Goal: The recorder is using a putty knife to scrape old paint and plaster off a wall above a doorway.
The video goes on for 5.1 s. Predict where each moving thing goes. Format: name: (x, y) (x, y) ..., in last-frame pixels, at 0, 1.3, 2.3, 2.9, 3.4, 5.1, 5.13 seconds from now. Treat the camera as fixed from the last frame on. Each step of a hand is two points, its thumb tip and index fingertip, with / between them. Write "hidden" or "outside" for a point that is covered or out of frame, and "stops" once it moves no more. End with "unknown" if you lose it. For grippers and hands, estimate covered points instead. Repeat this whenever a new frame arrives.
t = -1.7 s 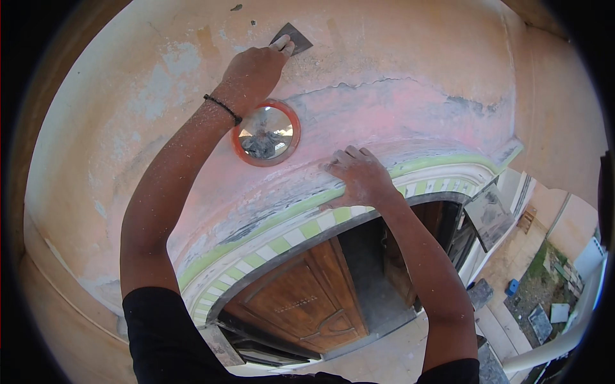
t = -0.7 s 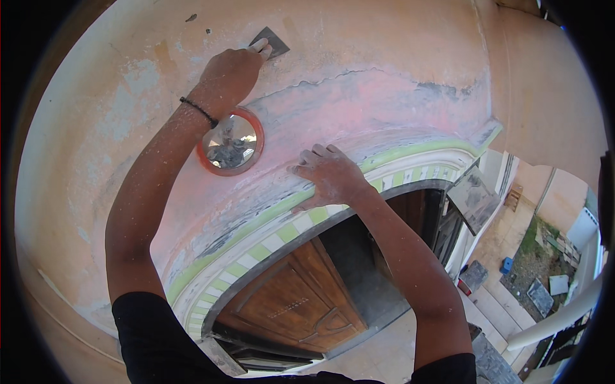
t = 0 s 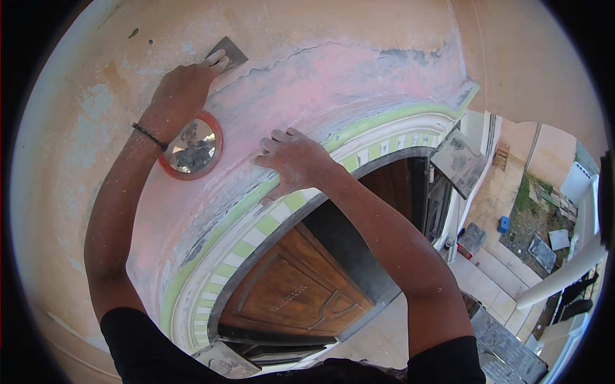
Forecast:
metal putty knife with beige handle: (220, 60) (248, 54) (201, 63) (205, 52) (286, 16) (279, 29) (266, 34)
left hand: (199, 78)/(225, 57) (227, 69)/(245, 59) (171, 81)/(202, 60) (174, 67)/(205, 45) (277, 21)/(276, 21) (273, 36)/(268, 39) (263, 41)/(258, 44)
right hand: (269, 204)/(263, 162) (259, 204)/(254, 166) (265, 204)/(258, 164) (258, 205)/(251, 165) (256, 208)/(249, 169) (266, 202)/(261, 164) (265, 202)/(260, 163)

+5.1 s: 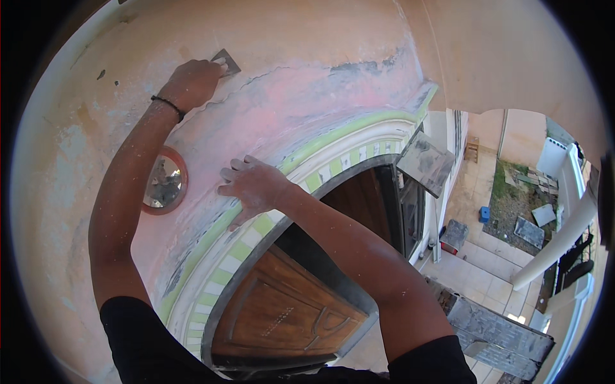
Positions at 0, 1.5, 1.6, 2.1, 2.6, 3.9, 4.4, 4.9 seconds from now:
metal putty knife with beige handle: (221, 66) (230, 60) (206, 80) (249, 39) (245, 45) (151, 93) (271, 48) (243, 118)
left hand: (218, 73)/(215, 76) (223, 70)/(225, 70) (200, 87)/(208, 84) (245, 50)/(240, 52) (239, 57)/(235, 60) (135, 104)/(158, 80) (266, 70)/(278, 44) (246, 139)/(243, 117)
right hand: (236, 228)/(227, 191) (233, 230)/(224, 192) (235, 229)/(225, 192) (230, 232)/(221, 195) (232, 230)/(223, 193) (236, 229)/(227, 192) (224, 212)/(222, 183) (263, 120)/(249, 117)

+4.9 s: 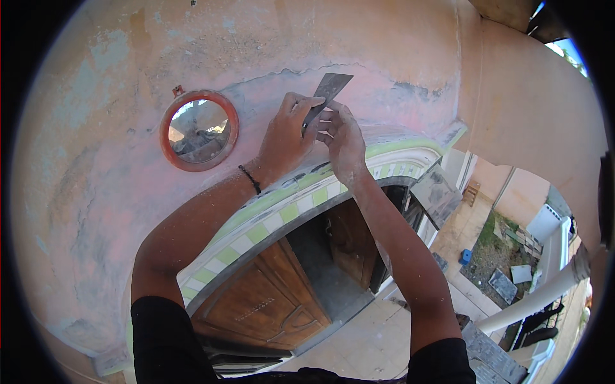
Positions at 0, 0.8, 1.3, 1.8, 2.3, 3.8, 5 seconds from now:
metal putty knife with beige handle: (321, 99) (340, 29) (333, 53) (348, 44) (360, 11) (351, 52) (364, 44)
left hand: (319, 121)/(324, 98) (369, 194)/(366, 186) (357, 173)/(368, 154) stops
right hand: (341, 109)/(324, 100) (333, 35)/(340, 31) (324, 51)/(334, 44) (341, 41)/(348, 40) (350, 17)/(353, 17) (347, 52)/(350, 49) (356, 37)/(363, 40)

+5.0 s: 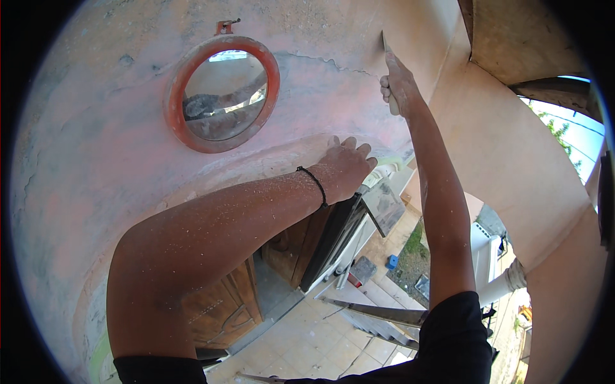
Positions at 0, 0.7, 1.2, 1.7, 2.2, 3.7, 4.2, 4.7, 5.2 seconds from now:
metal putty knife with beige handle: (388, 60) (386, 76) (381, 78) (366, 76) (402, 69) (400, 55) (402, 58) (388, 62) (411, 87)
left hand: (350, 180)/(365, 164) (350, 178)/(367, 165) (349, 178)/(366, 165) (344, 178)/(363, 164) (351, 180)/(370, 165) (355, 180)/(370, 163) (353, 181)/(370, 166) (388, 143)/(379, 132) (400, 123)/(397, 81)
right hand: (388, 52)/(385, 54) (385, 69)/(381, 71) (388, 62)/(375, 69) (373, 52)/(370, 67) (399, 56)/(395, 80) (391, 42)/(399, 62) (390, 45)/(398, 64) (401, 37)/(385, 43) (432, 72)/(413, 67)

